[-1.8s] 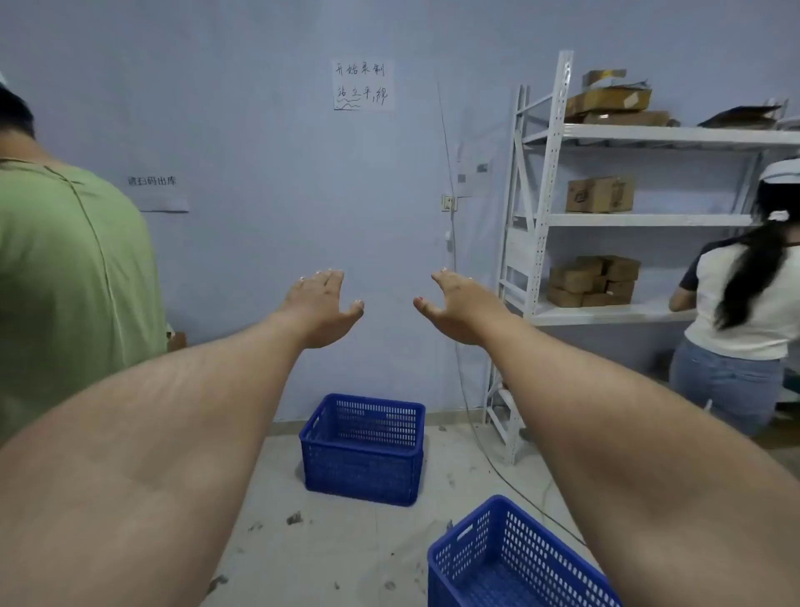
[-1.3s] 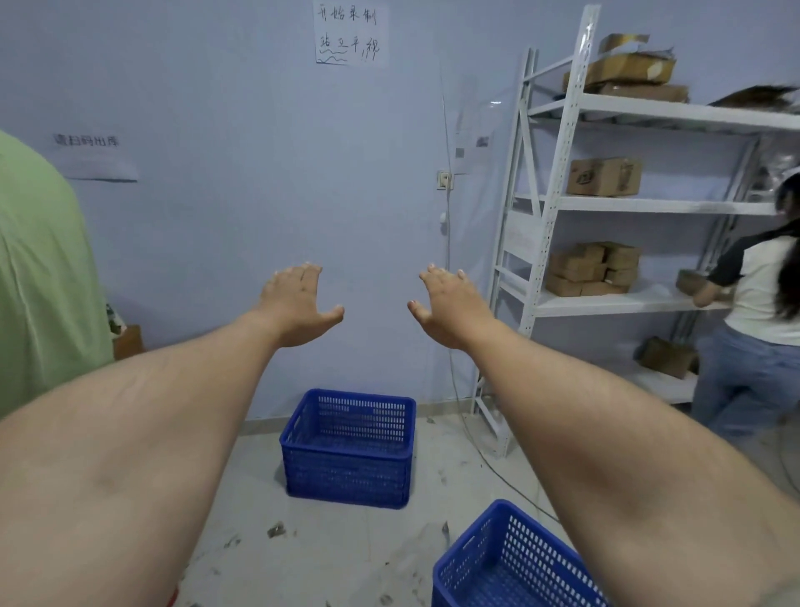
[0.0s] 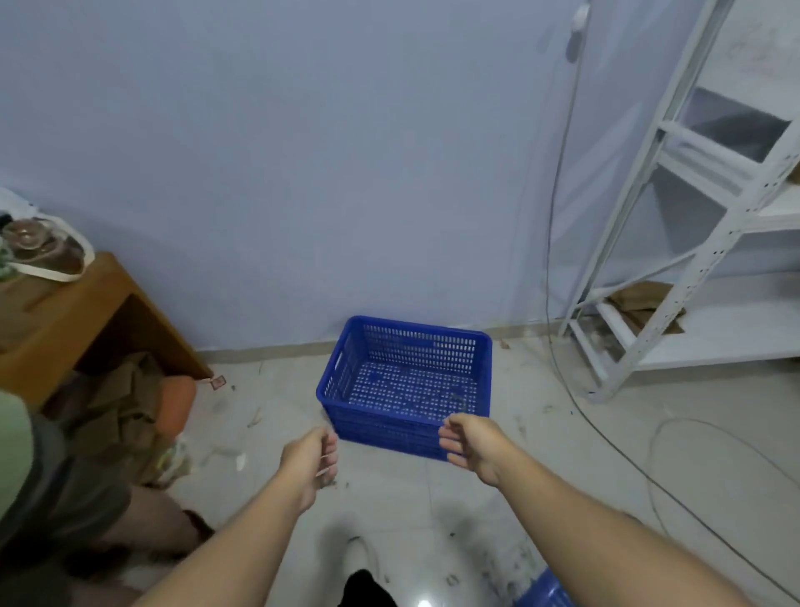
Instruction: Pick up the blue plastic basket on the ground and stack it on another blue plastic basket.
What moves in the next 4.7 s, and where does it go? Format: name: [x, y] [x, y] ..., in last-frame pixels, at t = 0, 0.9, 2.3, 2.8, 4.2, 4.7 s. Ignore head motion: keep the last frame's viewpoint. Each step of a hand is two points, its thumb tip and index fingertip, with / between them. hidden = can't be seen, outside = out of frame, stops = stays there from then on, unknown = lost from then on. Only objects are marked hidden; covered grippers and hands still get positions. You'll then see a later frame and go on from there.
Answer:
blue plastic basket: [408, 386] [408, 386] [384, 362] [383, 356] [420, 365] [420, 365]
left hand: [329, 439]/[336, 442] [347, 391]/[353, 389] [333, 395]/[332, 395] [333, 384]/[326, 395] [499, 368]/[499, 376] outside
right hand: [447, 423]/[446, 425] [441, 396]/[434, 395] [431, 390]/[433, 386] [430, 381]/[430, 379] [550, 477]/[559, 469] outside

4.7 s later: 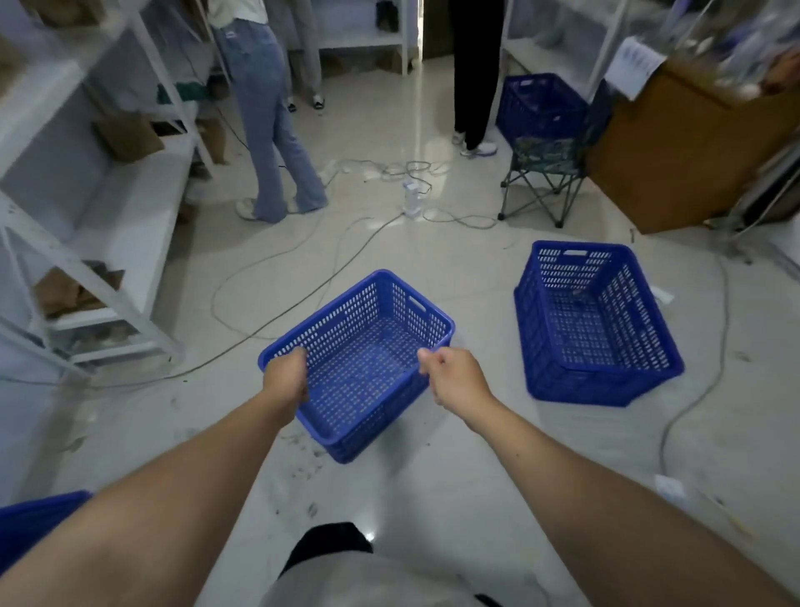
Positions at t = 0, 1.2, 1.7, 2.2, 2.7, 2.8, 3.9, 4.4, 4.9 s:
blue plastic basket: [358, 363] [358, 363] [357, 354] [357, 357] [311, 357] [287, 370] outside outside outside
left hand: [301, 356]/[305, 367] [322, 373]/[323, 365] [384, 374]/[384, 379] [393, 388]/[387, 396] [384, 396]/[377, 400] [371, 408]/[362, 413] outside outside outside
right hand: [424, 350]/[423, 375] [354, 263]/[357, 254] [337, 306]/[328, 300] [331, 304]/[330, 305] [237, 293]/[232, 301] [197, 294]/[189, 302] outside outside outside

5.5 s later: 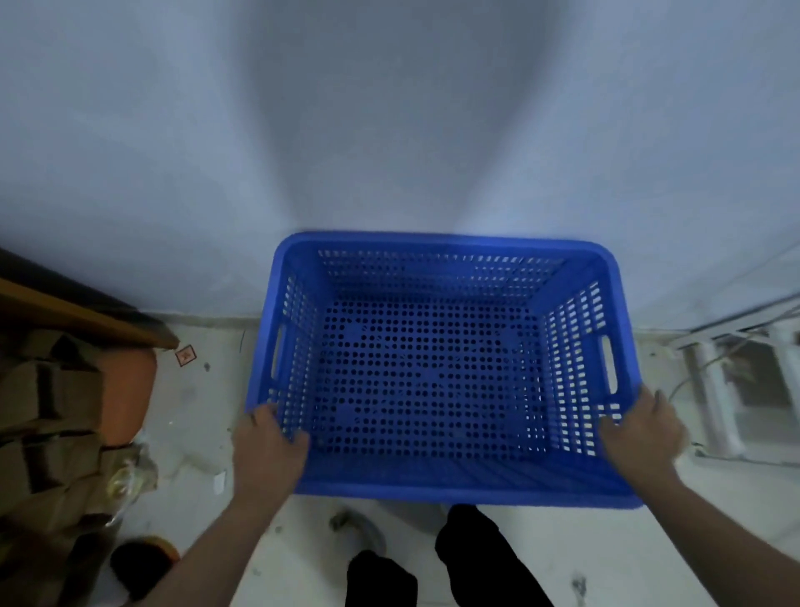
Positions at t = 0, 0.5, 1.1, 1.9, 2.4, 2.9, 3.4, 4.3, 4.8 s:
blue plastic basket: [440, 369] [438, 378] [433, 416] [441, 385] [437, 393] [437, 386] [440, 401] [448, 403] [450, 407]
left hand: [297, 446]/[281, 430] [257, 446]/[244, 433] [248, 472]/[242, 443] [260, 421]/[241, 416] [259, 435]/[237, 429] [263, 436]/[238, 432] [257, 447]/[233, 446] [273, 465]/[252, 464] [277, 465]/[255, 466]
right hand: [609, 431]/[638, 404] [623, 461]/[636, 466] [627, 509]/[643, 504] [618, 468]/[635, 473] [618, 479]/[634, 484] [621, 467]/[636, 470] [634, 470]/[645, 470] [640, 464]/[655, 463] [637, 478]/[659, 478]

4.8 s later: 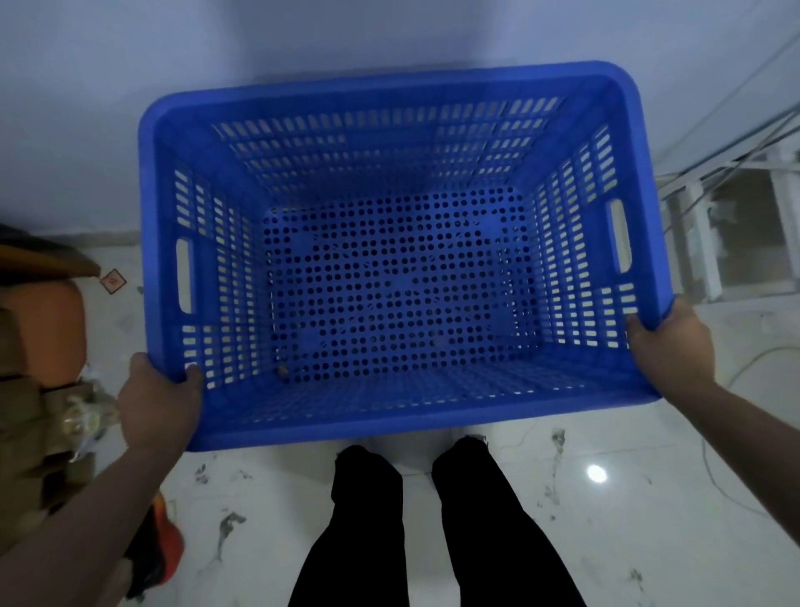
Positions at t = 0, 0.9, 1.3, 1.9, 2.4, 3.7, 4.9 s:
blue plastic basket: [402, 265] [399, 251] [403, 247] [406, 253] [409, 368] [423, 305] [421, 303]
left hand: [195, 364]/[167, 369] [190, 336]/[145, 319] [332, 402]/[324, 383] [319, 384]/[315, 376] [290, 463]/[293, 409] [249, 402]/[238, 383] [342, 405]/[308, 407]
right hand: [631, 314]/[655, 310] [630, 313]/[665, 300] [523, 394]/[521, 372] [533, 382]/[532, 364] [594, 476]/[586, 424] [572, 409]/[588, 390] [486, 400]/[505, 398]

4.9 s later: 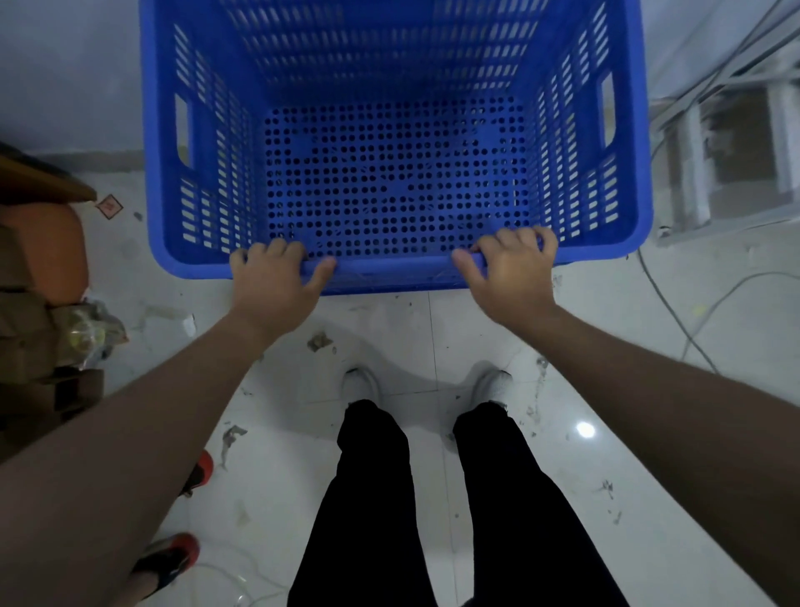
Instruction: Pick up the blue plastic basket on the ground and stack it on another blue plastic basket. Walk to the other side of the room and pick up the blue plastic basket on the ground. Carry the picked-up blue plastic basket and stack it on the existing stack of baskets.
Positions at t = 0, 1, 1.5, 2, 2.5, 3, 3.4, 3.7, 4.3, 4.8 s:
blue plastic basket: [396, 144] [412, 285] stops
left hand: [326, 261]/[295, 272] [770, 129]/[638, 190] unknown
right hand: [460, 258]/[480, 267] outside/[758, 257] outside outside outside outside outside outside outside outside

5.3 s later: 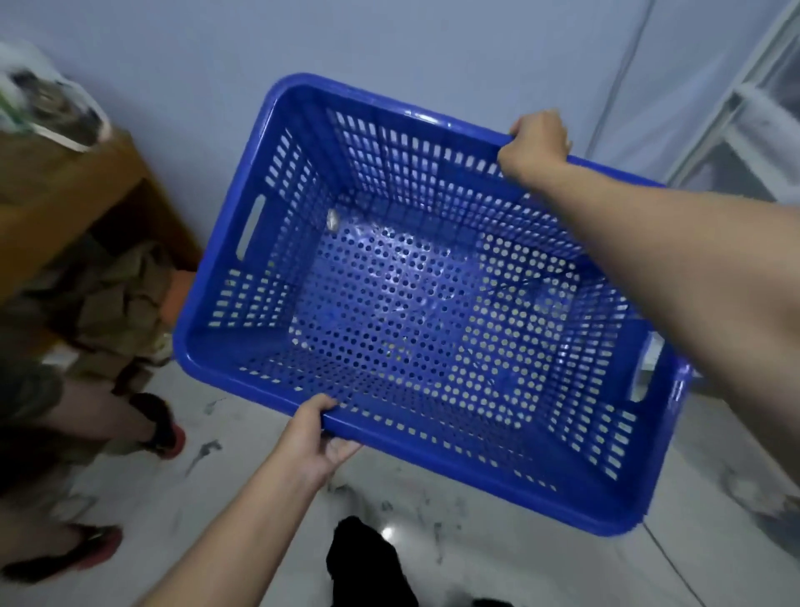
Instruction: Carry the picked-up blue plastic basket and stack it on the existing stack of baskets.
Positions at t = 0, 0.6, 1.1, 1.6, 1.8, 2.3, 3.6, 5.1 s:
blue plastic basket: [431, 307] [367, 152] [369, 133] [340, 103] [336, 110] [347, 118] [359, 126] [356, 126]
left hand: [343, 404]/[351, 403] [325, 227]/[326, 228] [332, 181]/[331, 182] [328, 146]/[328, 155] [287, 132]/[284, 121] [257, 143]/[243, 142] [261, 144]/[247, 147] [293, 154]/[286, 167]
right hand: [518, 159]/[510, 154] [424, 53]/[431, 42] [405, 77]/[403, 76] [443, 132]/[453, 127] [480, 162]/[501, 147] [494, 175]/[505, 179] [501, 170]/[510, 169] [445, 166]/[450, 183]

